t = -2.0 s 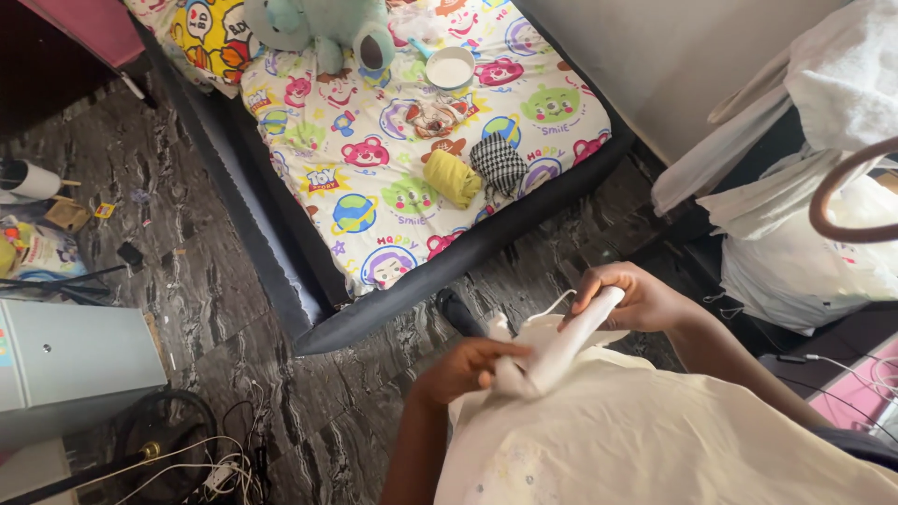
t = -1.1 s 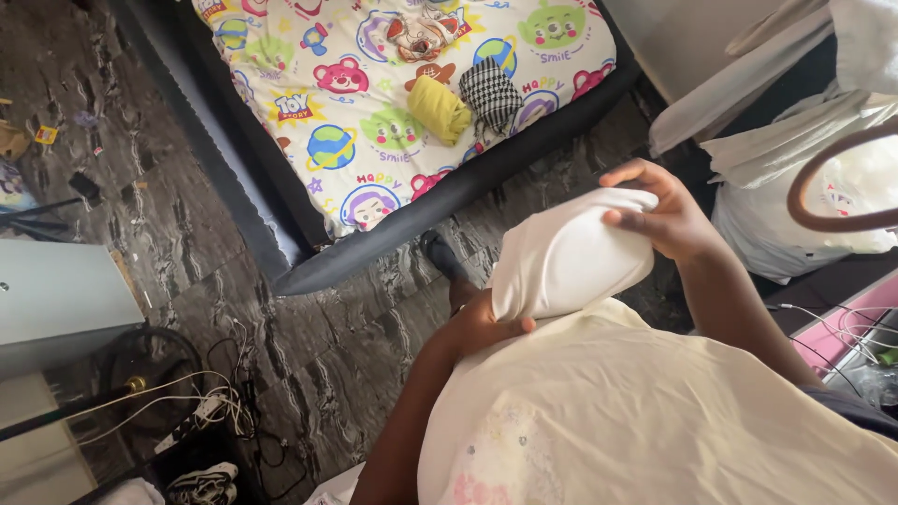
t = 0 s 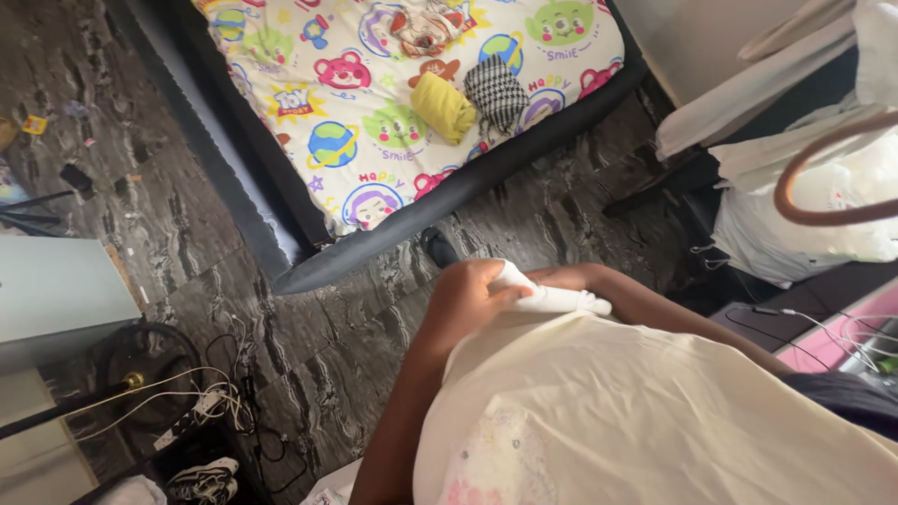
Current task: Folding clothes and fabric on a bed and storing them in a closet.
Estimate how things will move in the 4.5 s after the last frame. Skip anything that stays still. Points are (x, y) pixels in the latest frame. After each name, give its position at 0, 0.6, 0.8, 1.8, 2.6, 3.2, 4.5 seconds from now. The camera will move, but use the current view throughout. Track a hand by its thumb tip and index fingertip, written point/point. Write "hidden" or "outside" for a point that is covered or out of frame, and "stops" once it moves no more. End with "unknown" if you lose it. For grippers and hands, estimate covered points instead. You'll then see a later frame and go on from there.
plain white garment: (544, 297) (519, 236) (526, 237) (505, 247) (520, 204) (503, 230) (513, 251)
left hand: (529, 295)/(513, 283) (487, 268)/(463, 260) (484, 267)/(451, 219) (493, 264)/(492, 244) (497, 244)/(449, 200) (490, 246)/(482, 217) (514, 262)/(499, 228)
right hand: (526, 288)/(501, 292) (541, 243)/(534, 206) (550, 241)/(545, 193) (523, 261)/(518, 204) (540, 215)/(543, 183) (532, 236)/(509, 208) (525, 253)/(508, 213)

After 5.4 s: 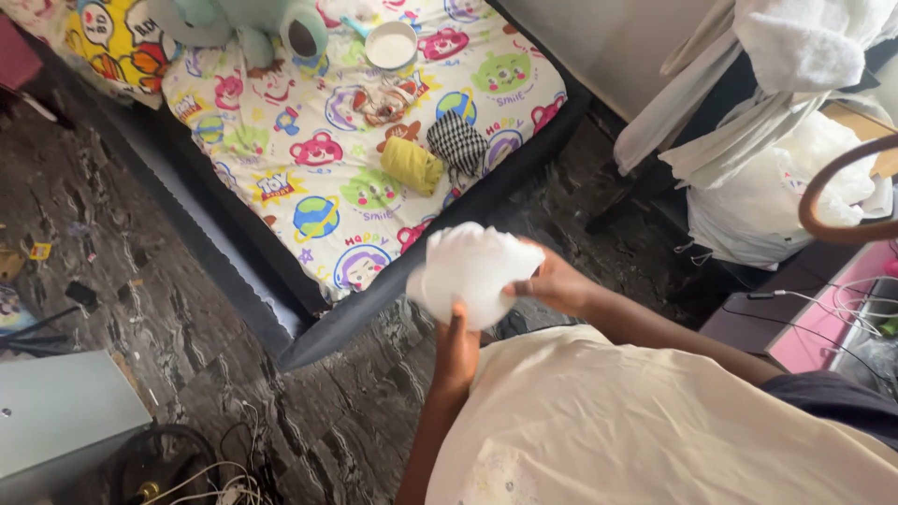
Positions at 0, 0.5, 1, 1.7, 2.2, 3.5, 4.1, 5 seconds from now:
plain white garment: (473, 272) (518, 286) (531, 299) (332, 191) (287, 98) (365, 115) (369, 120) (390, 106)
left hand: (451, 308)/(450, 274) (483, 301)/(466, 276) (458, 301)/(439, 248) (431, 288)/(429, 272) (409, 220)/(416, 210) (420, 197)/(402, 196) (422, 198)/(400, 208) (400, 180)/(385, 185)
right hand: (509, 287)/(495, 242) (506, 295)/(507, 208) (553, 298)/(525, 250) (459, 262)/(461, 238) (425, 202)/(424, 191) (422, 188)/(423, 176) (420, 199)/(423, 172) (428, 164)/(428, 157)

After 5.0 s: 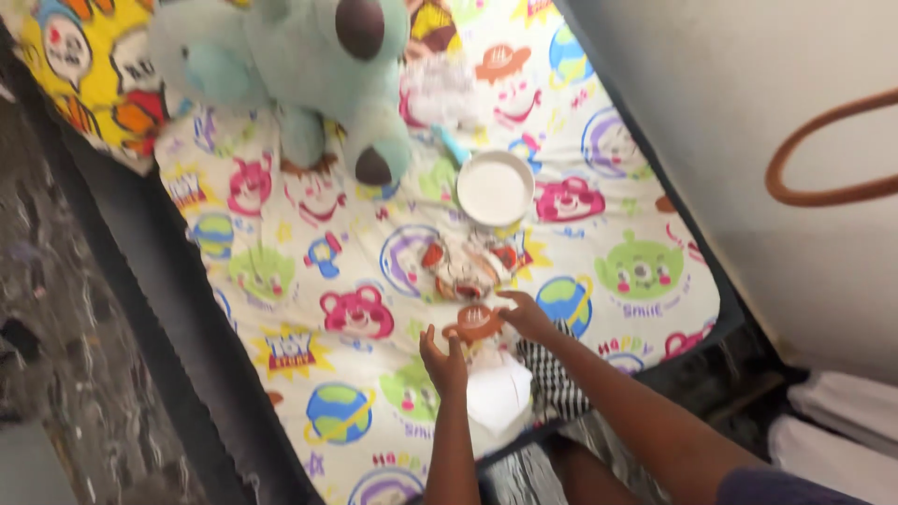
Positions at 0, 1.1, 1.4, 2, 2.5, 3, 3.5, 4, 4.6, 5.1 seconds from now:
cream cloth with red and brown print: (470, 267) (454, 274) (464, 289) (445, 453) outside outside outside outside outside outside
left hand: (453, 334)/(431, 326) (459, 302)/(456, 296) (436, 308)/(460, 298) (450, 410)/(446, 386) outside outside outside outside outside outside
right hand: (496, 311)/(498, 294) (479, 290)/(479, 279) (464, 321)/(466, 312) (469, 396)/(460, 361) outside/(432, 487) outside/(495, 461) (489, 497)/(477, 450) outside outside outside/(468, 492)

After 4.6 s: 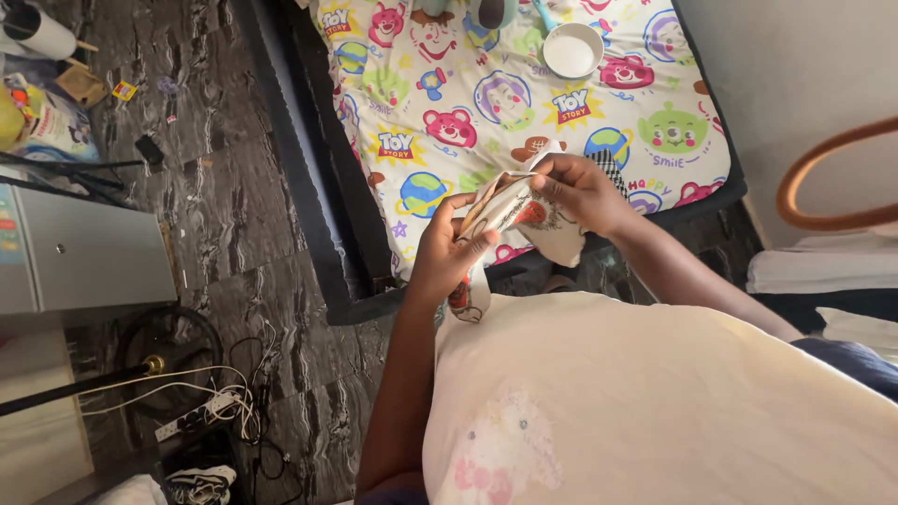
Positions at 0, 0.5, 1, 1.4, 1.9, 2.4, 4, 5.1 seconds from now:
cream cloth with red and brown print: (512, 222) (504, 214) (469, 242) (471, 254) (484, 237) (504, 210) (483, 223) (502, 209)
left hand: (491, 226)/(479, 202) (445, 244)/(433, 231) (413, 234)/(413, 210) (474, 264)/(475, 232) (463, 248)/(457, 199) (464, 251)/(442, 214) (445, 233)/(451, 213) (445, 218)/(455, 204)
right hand: (536, 179)/(530, 191) (556, 169)/(553, 168) (548, 224)/(548, 204) (480, 279)/(462, 233) (500, 238)/(483, 223) (513, 206)/(502, 185) (525, 186)/(494, 177) (528, 201)/(518, 165)

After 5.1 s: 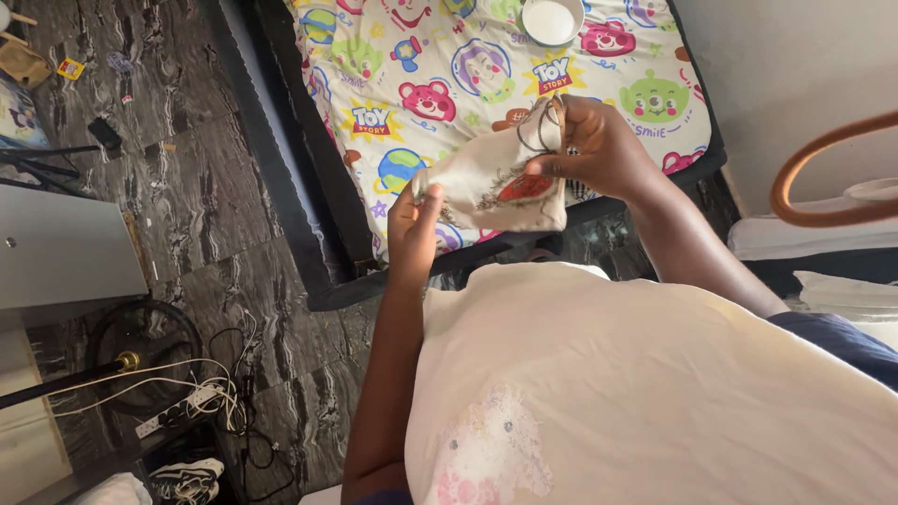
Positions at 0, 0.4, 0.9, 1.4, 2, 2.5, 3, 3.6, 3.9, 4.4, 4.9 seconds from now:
cream cloth with red and brown print: (498, 178) (487, 161) (476, 168) (486, 192) (486, 199) (495, 183) (488, 145) (517, 186) (520, 184) (508, 171) (479, 211)
left hand: (436, 188)/(446, 173) (441, 200)/(430, 178) (443, 190)/(401, 157) (437, 198)/(437, 180) (424, 195)/(438, 162) (453, 178)/(455, 172) (476, 206)/(471, 144) (518, 234)/(504, 195) (515, 233)/(512, 212) (468, 206)/(445, 169) (466, 191)/(486, 146)
right hand: (527, 170)/(517, 129) (545, 170)/(534, 121) (540, 161)/(516, 136) (538, 162)/(534, 152) (538, 150)/(532, 127) (521, 140)/(523, 122) (492, 199)/(494, 118) (534, 146)/(522, 110) (548, 135)/(542, 98) (570, 146)/(571, 112) (502, 199)/(495, 153)

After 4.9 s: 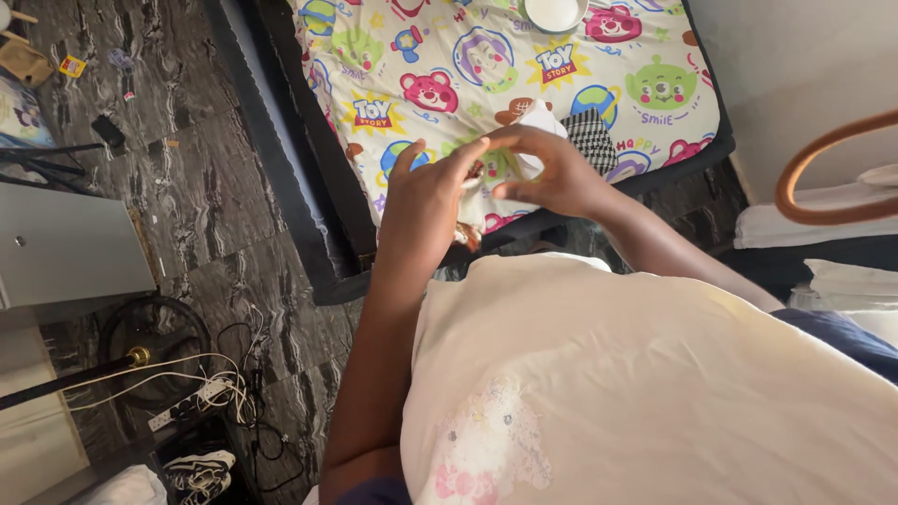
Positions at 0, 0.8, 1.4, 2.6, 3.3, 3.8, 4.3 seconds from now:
cream cloth with red and brown print: (474, 203) (503, 170) (514, 176) (504, 183) (478, 170) (496, 171) (495, 175)
left hand: (460, 183)/(479, 137) (476, 178)/(469, 171) (493, 169)/(483, 163) (481, 177)/(484, 153) (473, 166)/(470, 160) (441, 188)/(442, 183) (443, 175)/(450, 174)
right hand: (497, 190)/(489, 144) (515, 159)/(517, 142) (524, 155)/(524, 136) (527, 155)/(526, 146) (497, 199)/(490, 143) (540, 154)/(533, 147) (519, 140)/(533, 128)

